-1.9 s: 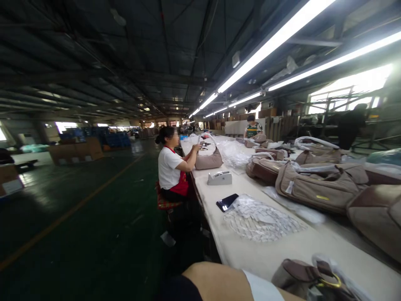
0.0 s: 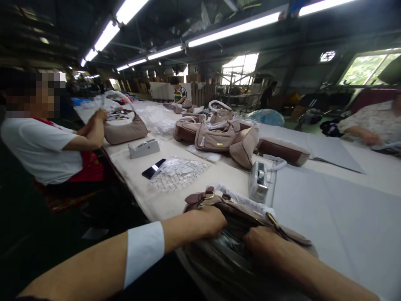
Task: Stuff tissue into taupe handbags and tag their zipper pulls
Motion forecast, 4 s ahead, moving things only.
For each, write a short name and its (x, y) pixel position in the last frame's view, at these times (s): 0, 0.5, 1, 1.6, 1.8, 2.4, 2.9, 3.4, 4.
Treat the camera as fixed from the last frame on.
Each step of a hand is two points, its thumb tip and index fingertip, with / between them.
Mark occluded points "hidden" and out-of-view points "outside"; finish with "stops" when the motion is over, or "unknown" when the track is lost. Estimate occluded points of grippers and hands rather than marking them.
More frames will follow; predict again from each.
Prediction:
taupe handbag with gold zippers: (244, 247) (242, 244) (244, 246) (237, 248) (237, 246) (211, 219) (212, 213) stops
dark bag strap with white wrap: hidden hidden (232, 180) (228, 218) (226, 229) (212, 213) (213, 206) stops
white tissue paper sheet: (338, 226) (338, 226) (338, 226) (338, 226) (338, 226) (338, 226) (399, 292) (396, 284) (384, 269)
left hand: (216, 234)/(217, 232) (228, 243)/(215, 230) (219, 262)/(212, 242) (206, 245)/(204, 251) (206, 247)/(204, 252) (196, 220)/(192, 222) (210, 227)/(213, 223) outside/(281, 295) outside

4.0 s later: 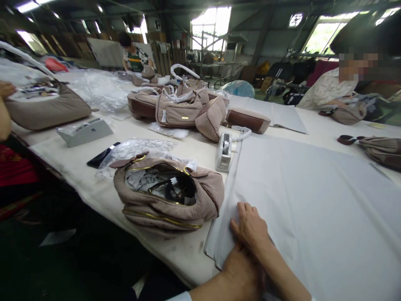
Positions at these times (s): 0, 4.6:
white tissue paper sheet: (307, 209) (289, 218)
left hand: (272, 275)/(273, 247) (227, 239)/(224, 233)

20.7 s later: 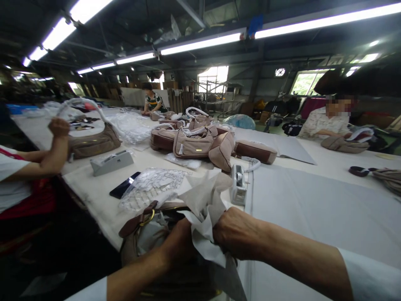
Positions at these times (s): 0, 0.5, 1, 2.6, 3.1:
taupe handbag with gold zippers: hidden (172, 258) (167, 260) (188, 251) (193, 253)
white tissue paper sheet: (207, 217) (206, 220) (199, 223) (209, 225) (196, 240)
right hand: (225, 237)/(220, 239) (222, 234)/(218, 231) (206, 256)/(208, 233) (215, 249)/(214, 254) (221, 298)/(221, 255)

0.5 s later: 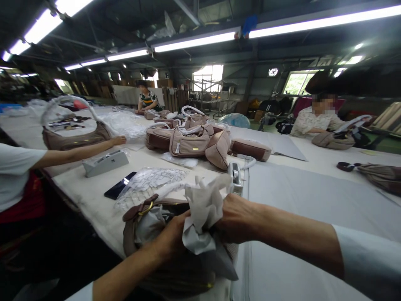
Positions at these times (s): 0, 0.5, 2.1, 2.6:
taupe handbag with gold zippers: (172, 255) (167, 257) (188, 248) (192, 250)
white tissue paper sheet: (206, 217) (198, 220) (208, 222) (195, 237)
left hand: (203, 229)/(209, 223) (192, 241)/(199, 219) (195, 247)/(205, 227) (179, 233)/(175, 230)
right hand: (221, 230)/(218, 227) (206, 252)/(207, 229) (214, 245)/(214, 249) (221, 292)/(220, 251)

